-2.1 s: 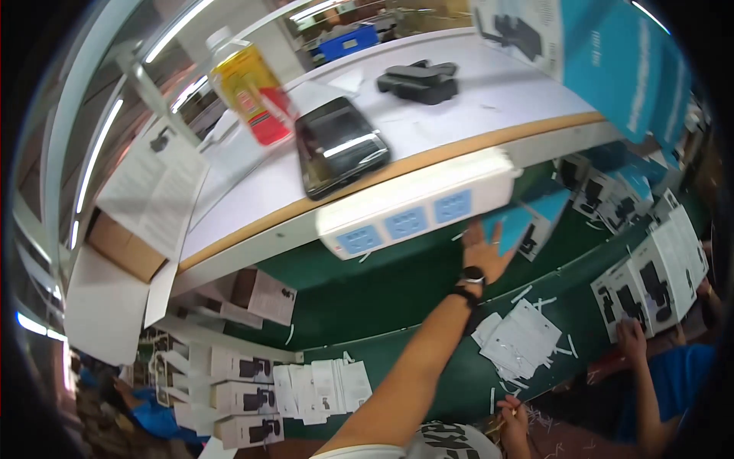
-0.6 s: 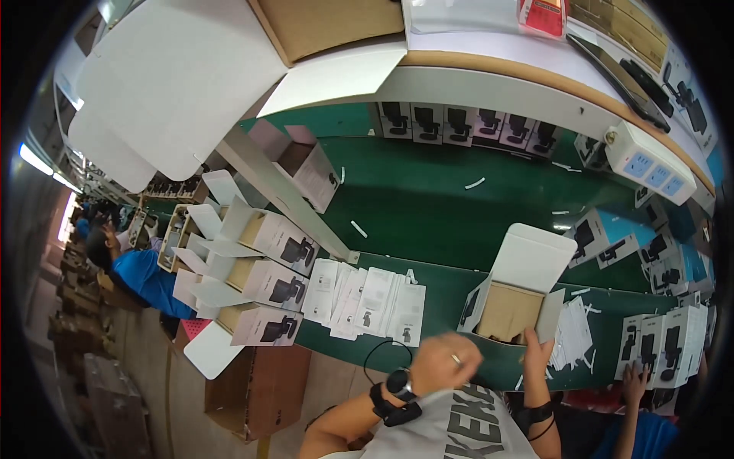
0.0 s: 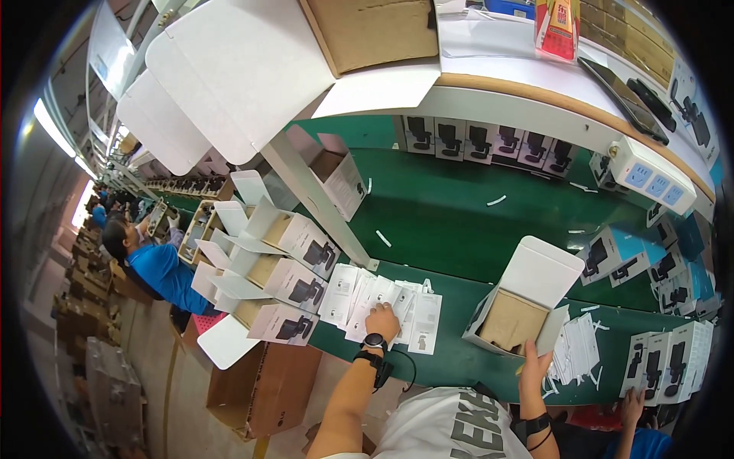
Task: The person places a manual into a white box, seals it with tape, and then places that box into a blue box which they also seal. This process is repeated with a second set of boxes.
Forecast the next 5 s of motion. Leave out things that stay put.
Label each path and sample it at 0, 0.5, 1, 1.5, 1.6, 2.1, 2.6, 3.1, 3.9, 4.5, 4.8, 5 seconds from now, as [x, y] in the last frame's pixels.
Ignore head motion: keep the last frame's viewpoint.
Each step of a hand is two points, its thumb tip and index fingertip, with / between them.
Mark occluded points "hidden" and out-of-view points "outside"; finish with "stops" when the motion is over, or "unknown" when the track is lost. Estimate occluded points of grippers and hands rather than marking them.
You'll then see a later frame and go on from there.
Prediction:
white product box with blue lid: [515, 318] [509, 319] [531, 313] [531, 313] [530, 315] [510, 321] [507, 319] [509, 318] [509, 318] [507, 318] [511, 319] [509, 339]
white paper manual: [384, 308] [432, 361] [474, 340] [477, 299] [482, 303] hidden hidden hidden hidden hidden hidden hidden
small yellow-handled knife: [522, 367] [516, 370] [508, 374] [523, 383] [521, 391] [534, 347] [542, 330] [545, 332] [545, 319] [554, 369] [567, 329] [547, 352]
left hand: [392, 317]/[383, 308] [441, 347]/[438, 320] [483, 340]/[490, 309] [481, 311]/[474, 275] [481, 312]/[489, 282] [488, 355]/[486, 310] [498, 358]/[518, 323] [507, 360]/[526, 324] [508, 360]/[525, 326] [508, 361]/[521, 326] [507, 366]/[516, 334] [501, 371]/[505, 348]
right hand: [529, 343]/[543, 331] [517, 343]/[534, 330] [494, 371]/[516, 346] [497, 381]/[510, 363] [506, 385]/[509, 373] [521, 339]/[533, 332] [534, 335]/[541, 328] [540, 326]/[547, 324] [532, 316]/[539, 317] [544, 365]/[544, 363] [557, 320]/[550, 307] [532, 356]/[534, 337]

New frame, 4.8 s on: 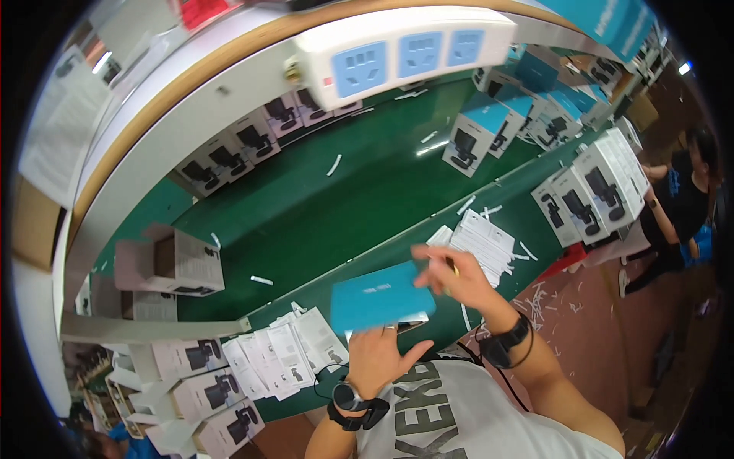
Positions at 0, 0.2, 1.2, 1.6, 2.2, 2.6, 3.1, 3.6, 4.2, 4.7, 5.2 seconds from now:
white product box with blue lid: [381, 301] [393, 321] [401, 308] [402, 304] [407, 304] [414, 303] [433, 285] [457, 140] [446, 146] stops
white product box with blue lid: [183, 262] [183, 262] [183, 262] [183, 262] [183, 262] [183, 262] [183, 262] [183, 262] [204, 275] [394, 266] [414, 283]
small yellow-handled knife: [451, 265] [445, 303] [458, 334] [452, 337] [453, 337] [455, 337] [453, 317] [500, 314] [493, 306] [479, 315] [464, 324]
left hand: [418, 338]/[401, 306] [413, 351]/[401, 326] [379, 347]/[369, 321] [375, 346]/[372, 324] [419, 338]/[421, 304] [403, 341]/[405, 298] [407, 326]/[413, 278] [447, 150]/[431, 125] [190, 255]/[181, 252] [381, 313]/[383, 300] [261, 364]/[245, 367]
right hand: [431, 266]/[415, 257] [432, 320]/[421, 298] [438, 341]/[434, 317] [438, 335]/[439, 318] [437, 344]/[431, 328] [442, 336]/[436, 325] [448, 320]/[444, 311] [494, 312]/[491, 308] [487, 290]/[480, 289] [424, 287]/[433, 259] [451, 288]/[447, 277]

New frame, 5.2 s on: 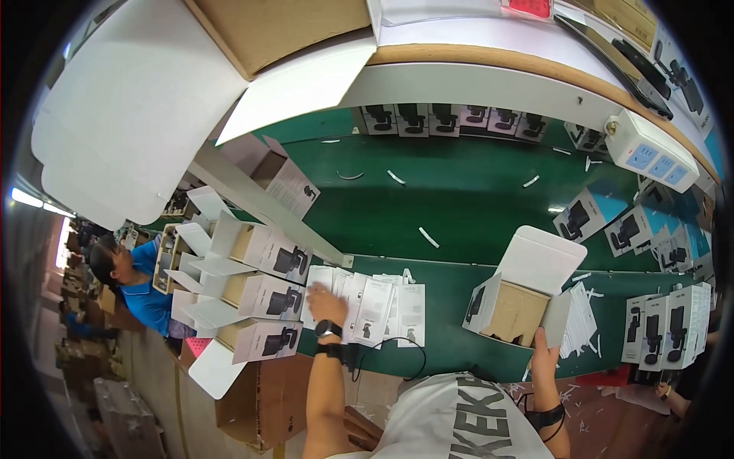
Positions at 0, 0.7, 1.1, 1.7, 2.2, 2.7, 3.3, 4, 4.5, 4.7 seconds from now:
white paper manual: [323, 293] [474, 320] [462, 302] hidden hidden hidden hidden hidden hidden hidden
small yellow-handled knife: [529, 367] hidden hidden [548, 342] [551, 328] [554, 312] [556, 314] [542, 315] [554, 378] [571, 320]
left hand: [344, 293]/[329, 287] [470, 322]/[464, 299] [467, 316]/[467, 280] [470, 320]/[459, 288] [506, 348]/[524, 305] [508, 351]/[524, 308] [506, 351]/[524, 311] [505, 354]/[524, 312] [504, 356]/[521, 320] [502, 359]/[519, 323]
right hand: [540, 331]/[542, 322] [522, 332]/[535, 315] [513, 335]/[533, 314] [530, 346]/[538, 326] [536, 320]/[542, 311] [543, 313]/[548, 309] [538, 316]/[547, 311] [536, 311]/[541, 313] [541, 378]/[550, 372] [569, 306]/[567, 295]

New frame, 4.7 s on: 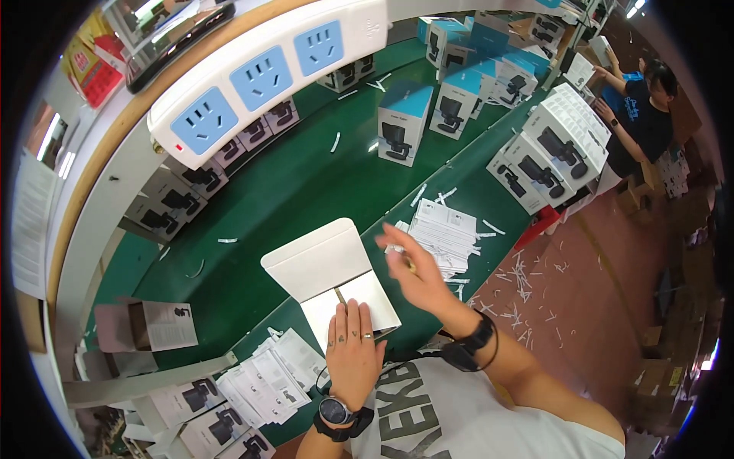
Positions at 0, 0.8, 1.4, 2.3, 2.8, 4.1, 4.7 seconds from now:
white product box with blue lid: [349, 308] [353, 321] [351, 308] [354, 305] [343, 301] [389, 148] [386, 137]
white product box with blue lid: [158, 326] [158, 326] [158, 326] [158, 326] [158, 326] [158, 326] [184, 302]
small yellow-handled knife: [409, 264] [402, 325] [414, 324] [410, 317] [389, 313] [466, 332] [416, 323]
left hand: [383, 342]/[363, 308] [351, 352]/[326, 336] [348, 355]/[332, 335] [373, 333]/[349, 289] [367, 336]/[335, 291] [377, 140]/[360, 128] [190, 317]/[179, 309]
right hand: [393, 257]/[385, 248] [383, 349]/[379, 327] [397, 321]/[395, 306] [395, 322]/[387, 312] [378, 322]/[379, 311] [461, 322]/[455, 318] [406, 324]/[401, 321]

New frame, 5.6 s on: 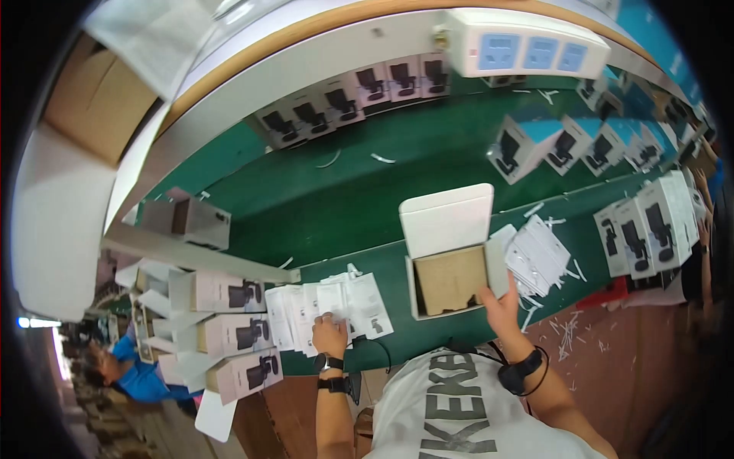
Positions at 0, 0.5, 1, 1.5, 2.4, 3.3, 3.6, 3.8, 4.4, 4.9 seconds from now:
white product box with blue lid: [452, 279] [441, 272] [476, 280] [466, 279] [469, 275] [458, 272] [454, 271] [451, 270] [458, 272] [462, 278]
white paper manual: [329, 308] [318, 310] [369, 282] [401, 286] hidden hidden hidden hidden hidden hidden
small yellow-handled knife: hidden hidden [483, 283] [476, 281] [469, 275] [491, 271] [495, 267] [497, 254] [493, 267] [515, 274]
left hand: [345, 320]/[333, 317] [335, 321]/[327, 323] [306, 311]/[293, 306] [414, 296]/[393, 272] [457, 317]/[450, 272] unknown
right hand: [477, 292]/[486, 269] [468, 289]/[481, 268] [461, 287]/[472, 264] [460, 289]/[470, 265] [453, 285]/[469, 265] [488, 265]/[491, 259] [487, 270]/[491, 263] [475, 269]/[484, 264] [481, 282]/[485, 281] [506, 265]/[503, 250]

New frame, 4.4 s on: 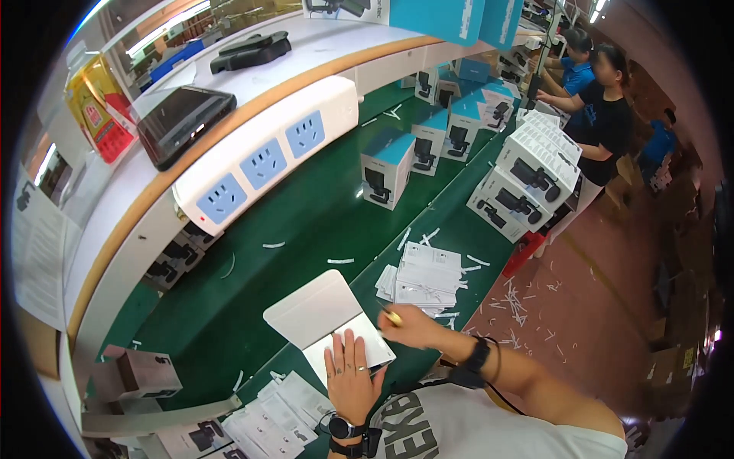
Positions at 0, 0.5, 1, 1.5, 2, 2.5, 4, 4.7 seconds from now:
white product box with blue lid: [347, 349] [350, 351] [349, 364] [347, 362] [346, 356] [346, 351] [369, 182] hidden
small yellow-handled knife: [391, 316] [412, 313] [394, 351] [402, 365] [399, 369] [397, 368] [468, 335] [435, 329]
left hand: [384, 370]/[359, 340] [379, 375]/[366, 347] [367, 388]/[357, 373] [343, 394]/[319, 375] [344, 396]/[327, 378] [379, 378]/[368, 346] [371, 199]/[353, 173] [190, 331]/[182, 326]
right hand: [387, 334]/[391, 330] [398, 311]/[389, 300] [389, 370]/[375, 352] [389, 382]/[374, 354] [393, 374]/[377, 355] [393, 372]/[378, 357] [460, 335]/[453, 331] [429, 332]/[423, 328]

